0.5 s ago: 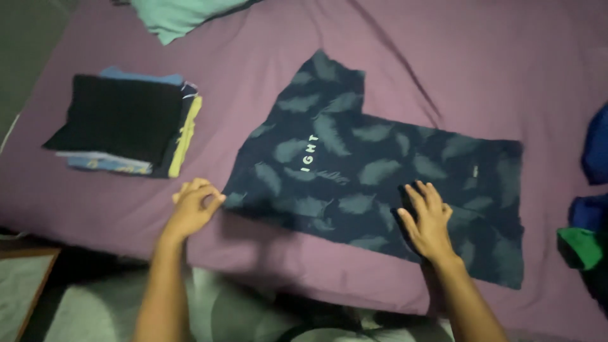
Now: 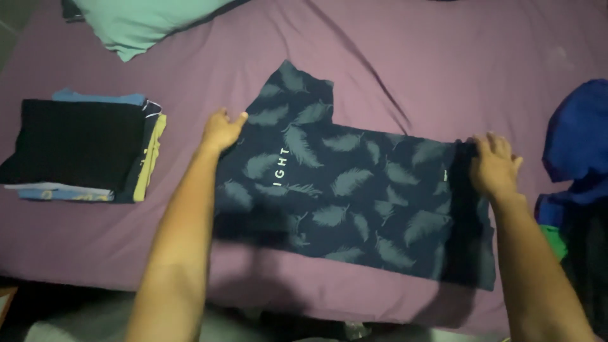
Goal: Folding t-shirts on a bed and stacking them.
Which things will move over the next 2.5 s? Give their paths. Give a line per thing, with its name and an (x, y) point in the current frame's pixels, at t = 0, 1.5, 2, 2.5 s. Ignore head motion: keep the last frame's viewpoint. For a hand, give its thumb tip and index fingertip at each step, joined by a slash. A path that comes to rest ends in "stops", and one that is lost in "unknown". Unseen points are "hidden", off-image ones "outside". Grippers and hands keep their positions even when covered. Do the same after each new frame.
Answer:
navy feather-print t-shirt: (350, 190) (347, 235) (348, 228) (352, 197)
left hand: (241, 114)/(225, 108) (210, 232)/(213, 219) (227, 178)/(228, 181) (216, 146)/(215, 148)
right hand: (475, 160)/(481, 135) (484, 287)/(490, 271) (484, 226)/(490, 237) (494, 185)/(496, 195)

